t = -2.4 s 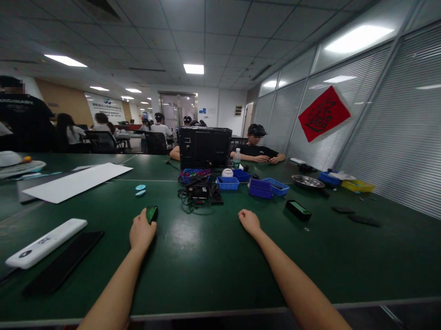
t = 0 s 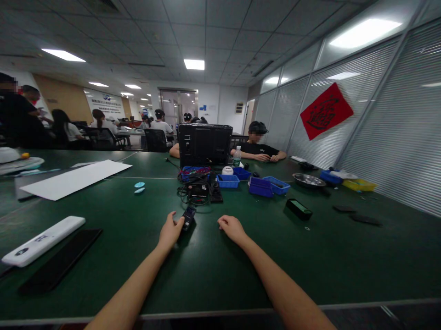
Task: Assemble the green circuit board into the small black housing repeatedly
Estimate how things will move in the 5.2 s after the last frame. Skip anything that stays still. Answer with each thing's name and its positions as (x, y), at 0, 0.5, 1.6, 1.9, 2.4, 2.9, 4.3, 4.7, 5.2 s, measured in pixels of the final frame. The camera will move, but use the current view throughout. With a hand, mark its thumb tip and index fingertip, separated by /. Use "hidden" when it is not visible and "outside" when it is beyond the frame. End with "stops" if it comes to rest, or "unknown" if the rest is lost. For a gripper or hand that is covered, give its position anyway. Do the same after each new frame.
small black housing: (188, 219) (217, 219) (261, 214) (264, 214) (279, 198) (235, 215) (236, 222) (237, 222) (241, 222)
green circuit board: hidden hidden hidden hidden (266, 215) (266, 215) (253, 214) (256, 213) (258, 215)
left hand: (183, 217)/(176, 212) (215, 220)/(216, 221) (212, 225)/(213, 224) (212, 226)/(213, 225) (211, 226)/(213, 225) (234, 225)/(234, 216) (236, 236)/(240, 230) (236, 234)/(234, 218) (242, 245)/(249, 233)
right hand: (219, 222)/(218, 225) (217, 218)/(220, 212) (264, 213)/(263, 216) (261, 214)/(267, 217) (277, 199)/(284, 198) (241, 214)/(236, 213) (252, 218)/(259, 217) (255, 216)/(262, 211) (258, 219)/(263, 218)

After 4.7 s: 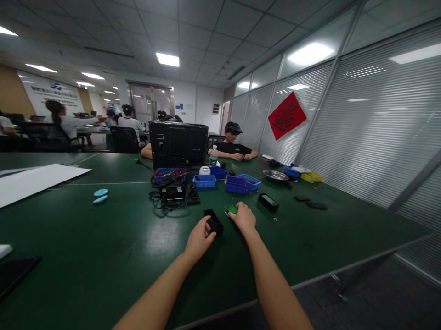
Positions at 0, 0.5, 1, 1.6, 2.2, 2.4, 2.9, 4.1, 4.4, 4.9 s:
green circuit board: (232, 210) (233, 212) (218, 208) (216, 214) (217, 212) (216, 214) (215, 216) (210, 221) (208, 221) (215, 215)
left hand: (213, 233)/(211, 218) (218, 244)/(224, 231) (218, 244)/(224, 235) (218, 244)/(224, 235) (218, 245)/(224, 236) (219, 245)/(224, 236) (215, 239)/(221, 231) (213, 231)/(204, 216) (212, 228)/(205, 219) (212, 232)/(212, 223)
right hand: (230, 213)/(237, 207) (233, 215)/(238, 214) (219, 212)/(221, 208) (217, 217)/(221, 215) (217, 217)/(221, 214) (216, 218)/(221, 215) (221, 212)/(222, 213) (226, 214)/(228, 220) (216, 214)/(217, 225) (218, 217)/(221, 208)

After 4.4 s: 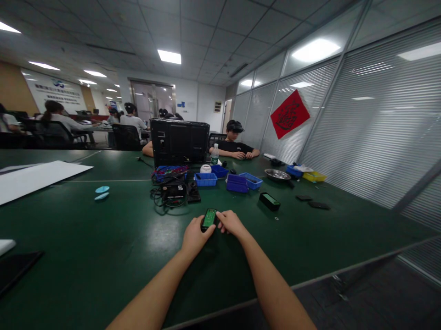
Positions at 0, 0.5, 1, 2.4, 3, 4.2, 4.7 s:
small black housing: (209, 221) (218, 214) (221, 215) (205, 218) (199, 216) (142, 222) (144, 222)
green circuit board: (209, 219) (216, 213) (218, 215) (205, 212) hidden hidden hidden
left hand: (212, 226)/(206, 217) (213, 231)/(213, 222) (212, 231)/(214, 225) (207, 221)/(208, 215) (195, 220)/(194, 212) (138, 225)/(130, 218) (149, 226)/(135, 213)
right hand: (217, 213)/(218, 223) (218, 215)/(222, 207) (226, 205)/(230, 204) (212, 212)/(208, 216) (208, 213)/(204, 215) (206, 219)/(205, 224) (205, 220)/(204, 225)

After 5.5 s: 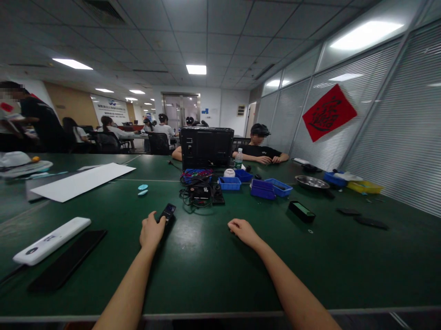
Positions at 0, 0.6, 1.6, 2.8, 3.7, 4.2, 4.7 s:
small black housing: (167, 215) (164, 216) (138, 215) (206, 221) (221, 220) (242, 214) (253, 214)
left hand: (163, 215)/(155, 213) (166, 221)/(153, 211) (143, 220)/(131, 219) (207, 230)/(199, 226) (218, 244)/(221, 228) (214, 239)/(218, 230) (214, 238)/(217, 231)
right hand: (229, 225)/(228, 228) (230, 225)/(228, 228) (230, 225)/(228, 228) (230, 225)/(228, 228) (220, 228)/(228, 211) (242, 220)/(249, 212) (251, 218)/(259, 217)

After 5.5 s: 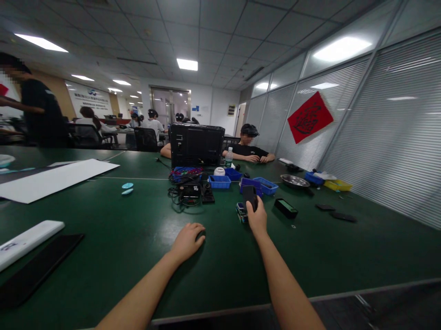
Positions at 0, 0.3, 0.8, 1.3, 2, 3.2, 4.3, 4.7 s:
small black housing: (250, 198) (229, 212) (228, 217) stops
left hand: (204, 236)/(207, 230) (204, 237)/(207, 231) (204, 237)/(207, 231) (204, 238)/(207, 231) (223, 229)/(226, 223) (223, 232)/(228, 227) (223, 233)/(229, 227) (226, 238)/(232, 228)
right hand: (248, 202)/(255, 196) (235, 208)/(229, 211) (234, 211)/(224, 220) (230, 212)/(229, 221) (237, 210)/(237, 221) (247, 210)/(251, 212) (248, 211)/(251, 213) (246, 213)/(253, 214)

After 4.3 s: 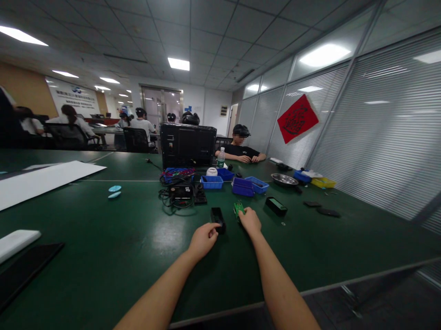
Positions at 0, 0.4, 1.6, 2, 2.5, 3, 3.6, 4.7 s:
green circuit board: (239, 210) (239, 210) (221, 211) (221, 211) (219, 215) (219, 214) (219, 214) (213, 217)
left hand: (215, 234)/(221, 227) (218, 239)/(224, 228) (212, 231)/(215, 223) (213, 232)/(215, 219) (214, 233)/(215, 219) (214, 233)/(216, 220) (214, 234)/(216, 221) (214, 226)/(211, 217)
right hand: (240, 211)/(243, 212) (238, 213)/(245, 213) (221, 215)/(226, 213) (221, 216)/(225, 214) (220, 218)/(224, 217) (220, 218)/(223, 216) (220, 218)/(224, 216) (221, 215)/(220, 225)

